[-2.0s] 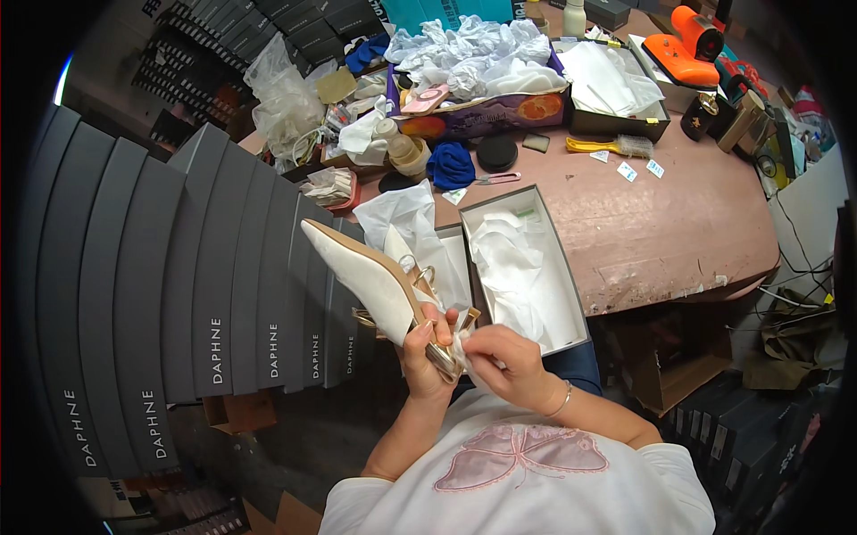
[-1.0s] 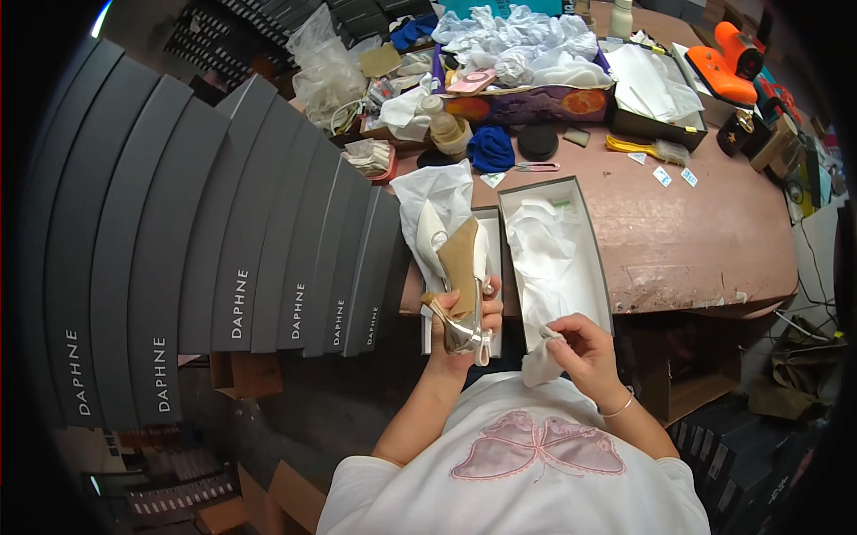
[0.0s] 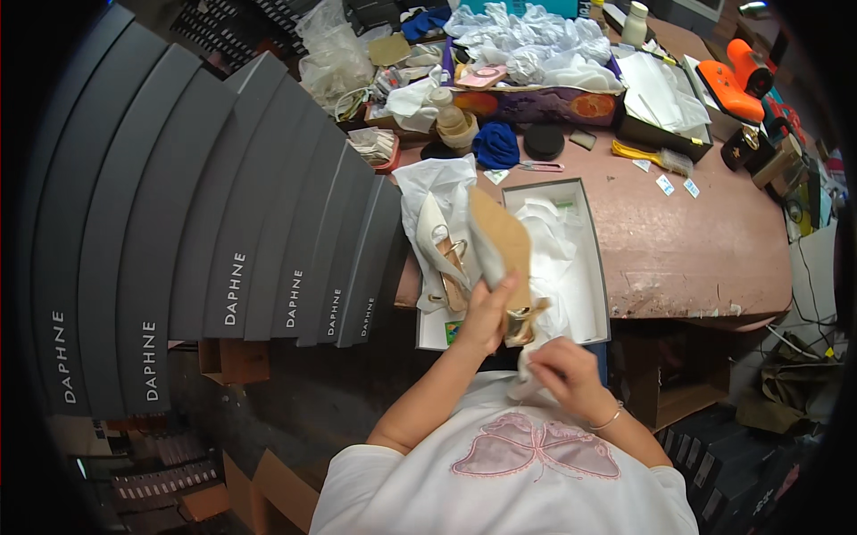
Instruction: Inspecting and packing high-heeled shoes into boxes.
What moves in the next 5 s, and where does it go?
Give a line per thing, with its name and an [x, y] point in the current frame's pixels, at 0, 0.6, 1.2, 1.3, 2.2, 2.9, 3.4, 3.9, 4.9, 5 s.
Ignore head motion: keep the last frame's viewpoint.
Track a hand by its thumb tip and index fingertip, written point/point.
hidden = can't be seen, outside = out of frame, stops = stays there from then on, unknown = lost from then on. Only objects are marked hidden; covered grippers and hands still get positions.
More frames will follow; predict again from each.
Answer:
white high-heeled shoe: [503, 261] [541, 235] stops
white high-heeled shoe: [441, 251] [433, 242] [479, 266] [485, 268] [507, 269] [497, 260] [501, 269] [504, 360] [498, 368] [495, 368]
small white wiping cloth: [525, 376] [543, 349] [521, 366] [523, 364] [513, 367] [500, 377] [513, 337] [527, 369] [504, 324] [499, 330]
left hand: [513, 273]/[517, 266] [416, 267]/[435, 253] [457, 277]/[485, 275] [458, 279]/[489, 279] [475, 308]/[503, 301] [462, 294]/[492, 298] [466, 288]/[489, 293] [481, 366]/[514, 306] [481, 312]/[513, 315] [482, 311]/[513, 314]
right hand: [533, 367]/[534, 357] [548, 340]/[549, 332] [527, 362]/[528, 352] [531, 362]/[531, 350] [510, 328]/[507, 312] [494, 352]/[488, 338] [517, 357]/[513, 348] [551, 317]/[541, 314] [507, 337]/[502, 328] [508, 343]/[502, 334]

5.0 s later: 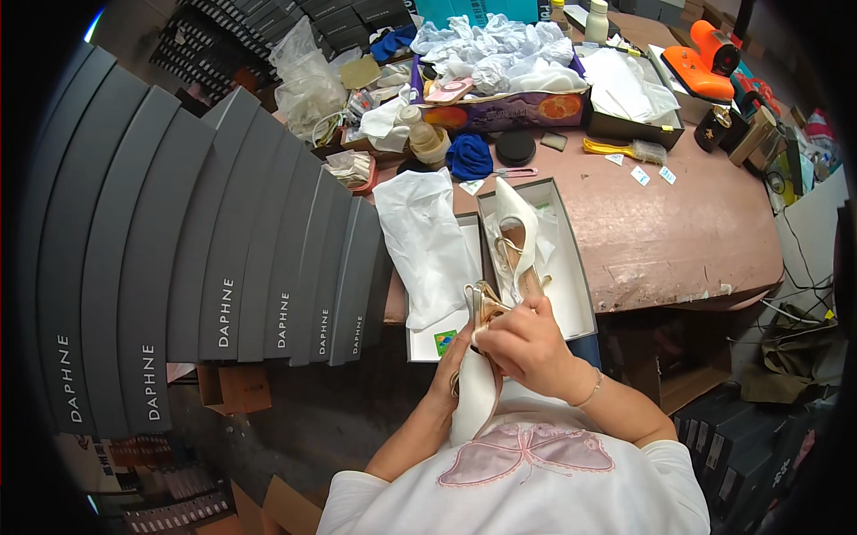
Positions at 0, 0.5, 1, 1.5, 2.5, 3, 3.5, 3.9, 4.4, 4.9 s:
white high-heeled shoe: [475, 372] [478, 369] [480, 376] [478, 378] [455, 330] [451, 331] [453, 331] [444, 339] [479, 361] [486, 375]
small white wiping cloth: [481, 336] [520, 326] [480, 317] [484, 329] [421, 119] [417, 124] [481, 127] [426, 126] [482, 333] [485, 340]
clear plastic bottle: [420, 132] [420, 132] [420, 132] [420, 132] [420, 132] [418, 134] [449, 118] [422, 131] stops
left hand: [465, 320]/[496, 320] [465, 322]/[498, 329] [462, 333]/[500, 343] [465, 338]/[501, 349] [440, 295]/[469, 296] [435, 299]/[463, 300] [436, 298]/[466, 299] [426, 307]/[457, 304] [459, 316]/[490, 316] [469, 333]/[505, 338]
right hand: [491, 347]/[483, 339] [521, 304]/[521, 295] [488, 337]/[482, 327] [495, 337]/[486, 329] [420, 109]/[417, 105] [415, 133]/[411, 113] [485, 103]/[497, 94] [419, 118]/[417, 111] [491, 345]/[484, 332] [500, 351]/[490, 340]

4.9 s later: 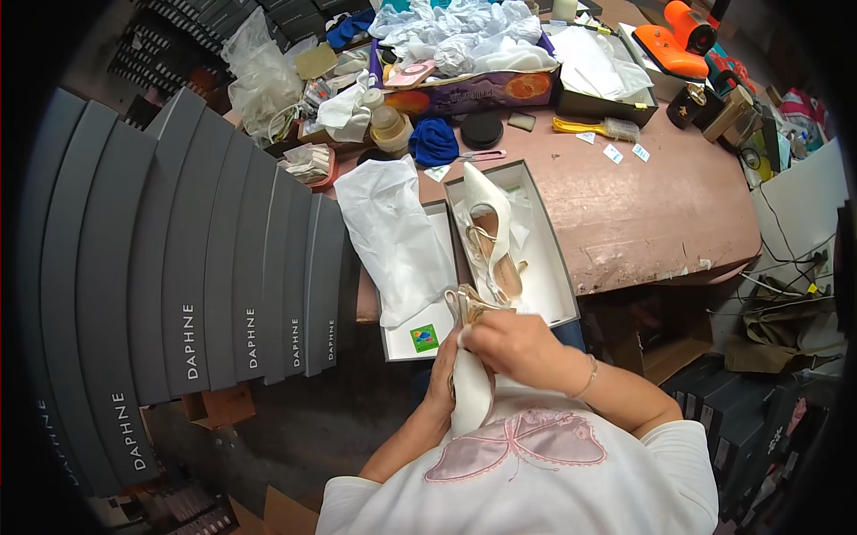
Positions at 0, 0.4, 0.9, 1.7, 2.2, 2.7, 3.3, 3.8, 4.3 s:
small white wiping cloth: [466, 337] [460, 341] [458, 342] [457, 338] [456, 321] [468, 340] [460, 346] [462, 344] [455, 338]
left hand: [448, 328]/[485, 330] [441, 332]/[478, 331] [441, 334]/[476, 339] [443, 336]/[477, 341] [444, 338]/[477, 346] [443, 331]/[478, 335] [446, 332]/[478, 334] [445, 334]/[481, 341] [446, 338]/[478, 346]

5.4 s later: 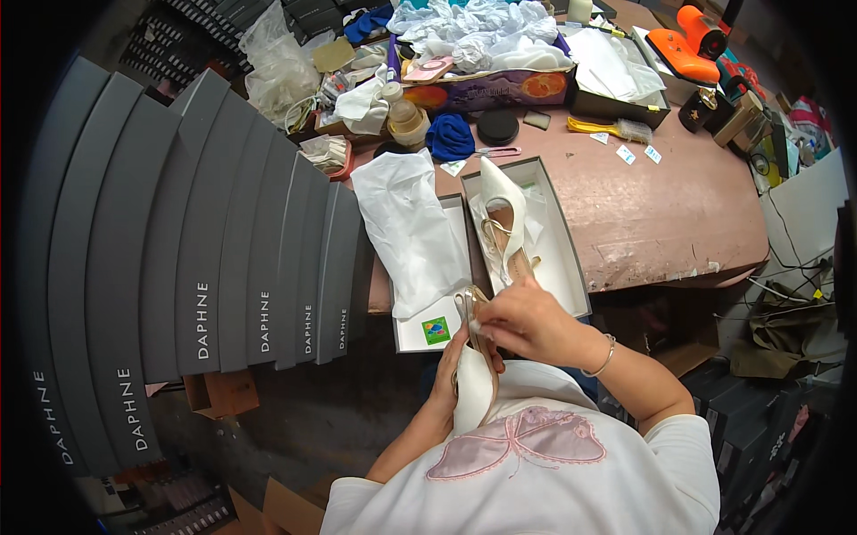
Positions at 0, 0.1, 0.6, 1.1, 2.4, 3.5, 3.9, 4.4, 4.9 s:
small white wiping cloth: [475, 325] [467, 338] [472, 345] [466, 339] [505, 325] [470, 342] [463, 339] [478, 325] [465, 345]
right hand: [491, 333]/[486, 322] [484, 345]/[477, 335] [490, 350]/[480, 338] [480, 346]/[473, 336] [498, 286]/[496, 278] [480, 349]/[477, 341] [478, 341]/[474, 333] [490, 330]/[487, 319] [481, 359]/[473, 346]

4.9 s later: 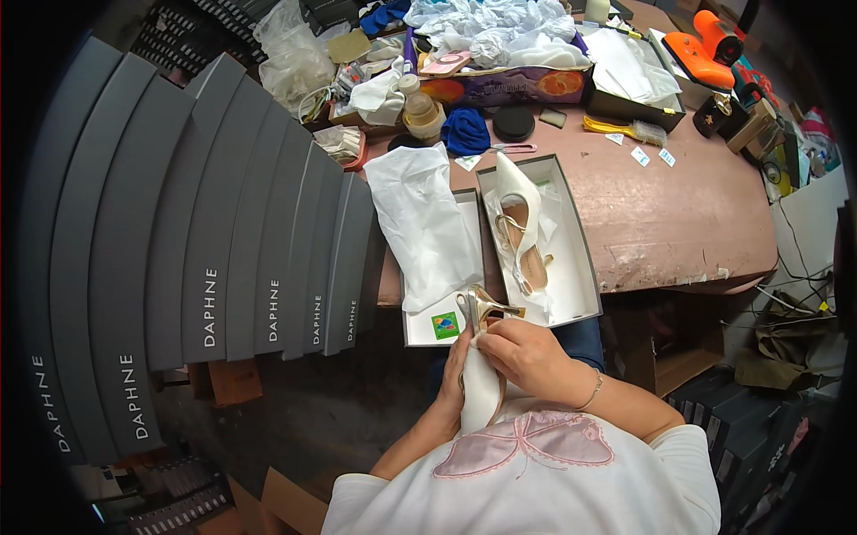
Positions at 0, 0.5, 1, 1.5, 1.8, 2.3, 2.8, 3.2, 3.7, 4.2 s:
small white wiping cloth: [475, 341] [477, 343] [475, 342] [520, 343] [475, 339] [474, 341] [476, 283] [478, 333] [475, 335] [502, 327]
right hand: [491, 356]/[483, 343] [487, 351]/[482, 339] [484, 348]/[480, 338] [505, 320]/[506, 311] [483, 340]/[485, 330] [482, 343]/[481, 332] [483, 303]/[485, 291] [489, 338]/[489, 327] [483, 342]/[482, 332] [491, 295]/[493, 283]

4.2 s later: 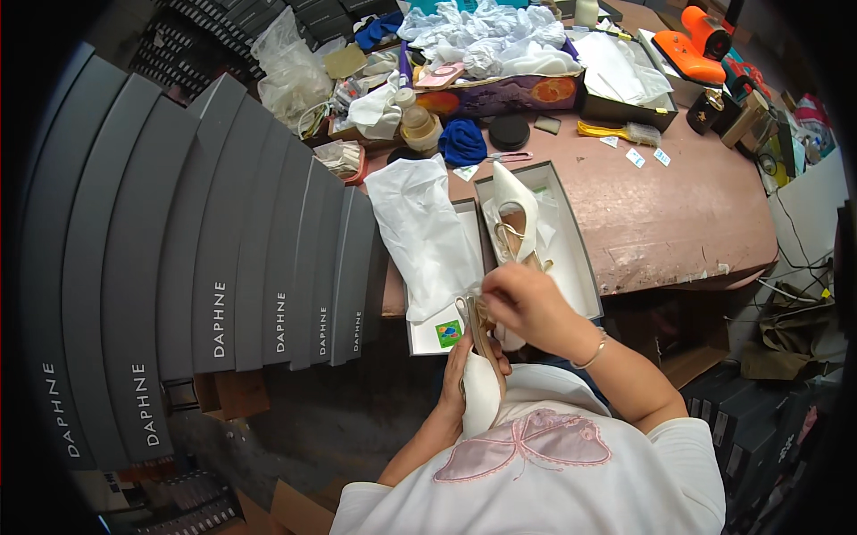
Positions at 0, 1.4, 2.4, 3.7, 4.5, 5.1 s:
white high-heeled shoe: [481, 370] [449, 319] [451, 336] [490, 363] stops
small white wiping cloth: [503, 332] [410, 105] [432, 125] [476, 315] [492, 325] [475, 327]
left hand: [460, 334]/[492, 332] [426, 290]/[459, 284] [425, 305]/[458, 294] [463, 327]/[493, 317] [461, 322]/[496, 312] [465, 328]/[500, 329]
right hand: [492, 302]/[493, 290] [412, 116]/[407, 97] [414, 105]/[415, 101] [488, 329]/[483, 319] [506, 328]/[500, 317] [487, 336]/[485, 326]

